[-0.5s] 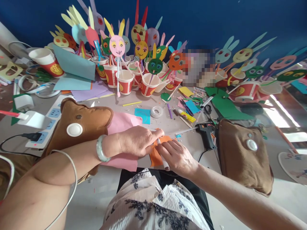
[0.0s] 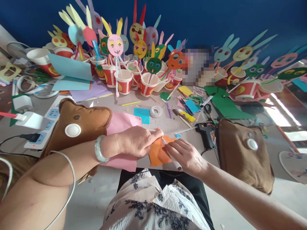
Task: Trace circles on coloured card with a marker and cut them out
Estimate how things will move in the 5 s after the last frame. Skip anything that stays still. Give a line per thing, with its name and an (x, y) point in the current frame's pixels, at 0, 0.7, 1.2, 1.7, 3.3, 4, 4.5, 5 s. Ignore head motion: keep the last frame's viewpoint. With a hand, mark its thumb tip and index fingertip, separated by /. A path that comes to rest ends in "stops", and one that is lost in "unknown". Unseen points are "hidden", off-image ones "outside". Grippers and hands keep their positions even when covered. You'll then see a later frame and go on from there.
white marker pen: (172, 156) (172, 131) (194, 125) (191, 135) (172, 132) (177, 132) (177, 157) (160, 152)
small red bottle cap: (160, 136) (165, 135) (174, 127) (172, 137) (160, 133) stops
left hand: (148, 144)/(160, 136) (149, 141)/(159, 137) (146, 142)/(146, 146) (144, 147)/(142, 152) (144, 145)/(143, 149) (146, 140)/(153, 145) (144, 139)/(146, 145) (144, 140)/(147, 147)
right hand: (168, 152)/(164, 151) (162, 138)/(162, 133) (175, 129)/(180, 126) (174, 140)/(175, 134) (161, 135)/(161, 133) (168, 136)/(166, 131) (170, 153)/(164, 149) (154, 156)/(152, 142)

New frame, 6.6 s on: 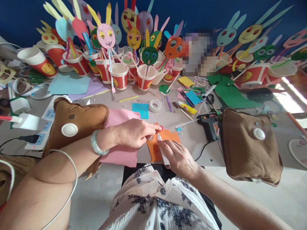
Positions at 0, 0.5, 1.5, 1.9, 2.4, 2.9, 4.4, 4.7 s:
white marker pen: (163, 151) (168, 149) (177, 134) (178, 126) (192, 139) (186, 139) (171, 126) (171, 126)
small red bottle cap: (160, 128) (160, 129) (160, 129) (164, 128) (174, 138) (169, 139) (159, 128) (159, 128)
left hand: (141, 136)/(144, 143) (141, 136)/(144, 143) (145, 134)/(150, 140) (146, 131)/(148, 137) (144, 130)/(144, 134) (143, 130)/(144, 134) (147, 130)/(145, 133) (147, 130)/(145, 133)
right hand: (165, 152)/(155, 142) (165, 152)/(159, 141) (167, 140)/(165, 130) (167, 130)/(166, 123) (176, 143)/(177, 135) (173, 144)/(172, 136) (164, 130)/(160, 124) (163, 130)/(160, 124)

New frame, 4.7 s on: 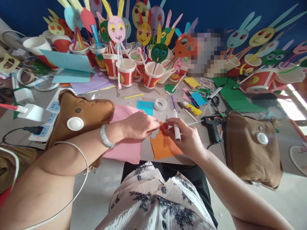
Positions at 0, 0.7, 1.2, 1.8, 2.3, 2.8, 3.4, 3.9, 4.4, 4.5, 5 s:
white marker pen: (176, 125) (176, 126) (191, 130) (176, 154) (162, 146) (160, 143) (168, 148) (172, 147) stops
left hand: (152, 128)/(149, 131) (153, 131)/(164, 131) (156, 132)/(163, 131) (152, 130)/(163, 131) (158, 132)/(163, 131) (156, 132)/(164, 131) (155, 132)/(163, 132) (152, 131)/(164, 131) stops
right hand: (168, 129)/(165, 123) (167, 129)/(166, 124) (181, 131)/(177, 122) (170, 149)/(164, 142) (161, 146)/(157, 136) (163, 145)/(156, 139) (171, 149)/(160, 140) (174, 147)/(164, 138) stops

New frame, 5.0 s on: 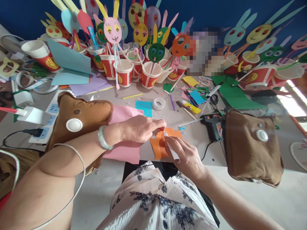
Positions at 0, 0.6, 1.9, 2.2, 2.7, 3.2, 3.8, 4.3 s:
white marker pen: (172, 148) (178, 126) (204, 132) (191, 134) (181, 131) (179, 131) stops
small red bottle cap: (161, 128) (163, 127) (181, 130) (172, 134) (164, 131) stops
left hand: (152, 131)/(162, 131) (154, 132)/(160, 131) (151, 128)/(154, 131) (152, 129)/(153, 131) (152, 129)/(154, 131) (153, 129)/(153, 131) (151, 125)/(159, 126) (156, 132)/(163, 132)
right hand: (171, 146)/(163, 139) (166, 131)/(166, 123) (183, 134)/(187, 128) (176, 137)/(176, 131) (169, 134)/(167, 130) stops

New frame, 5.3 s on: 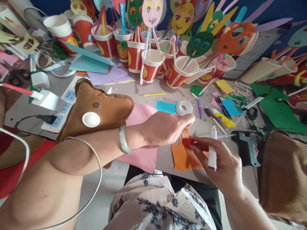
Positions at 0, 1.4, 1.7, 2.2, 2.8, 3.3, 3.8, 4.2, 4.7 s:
white marker pen: (213, 148) (209, 148) (225, 158) (210, 177) (195, 165) (203, 171) (209, 171) (221, 163) (218, 163)
left hand: (174, 125)/(184, 125) (177, 143)/(191, 145) (180, 144)/(190, 146) (179, 144)/(188, 146) (179, 143)/(188, 144) (181, 145)/(187, 146) (178, 145)/(189, 145) (176, 144)/(190, 147) (175, 144)/(190, 146)
right hand: (193, 146)/(193, 139) (193, 146)/(193, 141) (208, 154)/(208, 141) (195, 166)/(196, 166) (193, 162)/(186, 155) (197, 166)/(192, 162) (198, 162)/(195, 160) (205, 153)/(204, 153) (204, 154)/(201, 153)

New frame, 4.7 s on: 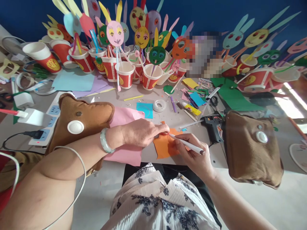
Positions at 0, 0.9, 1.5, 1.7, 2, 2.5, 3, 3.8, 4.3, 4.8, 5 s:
white marker pen: (188, 144) (188, 144) (202, 130) (184, 112) (168, 112) (160, 114) (162, 112) (173, 113) (180, 119) (186, 126) (186, 125)
left hand: (154, 136)/(165, 135) (152, 135)/(164, 136) (155, 137)/(167, 137) (153, 137)/(163, 138) (154, 137)/(162, 139) (154, 137)/(159, 140) stops
right hand: (177, 139)/(176, 139) (177, 139)/(175, 139) (187, 127)/(186, 127) (172, 119)/(173, 125) (159, 118)/(166, 125) (155, 123)/(161, 126) (157, 120)/(164, 124) (162, 120)/(166, 130) (168, 123)/(170, 129) (175, 131)/(174, 137) (175, 129)/(174, 135)

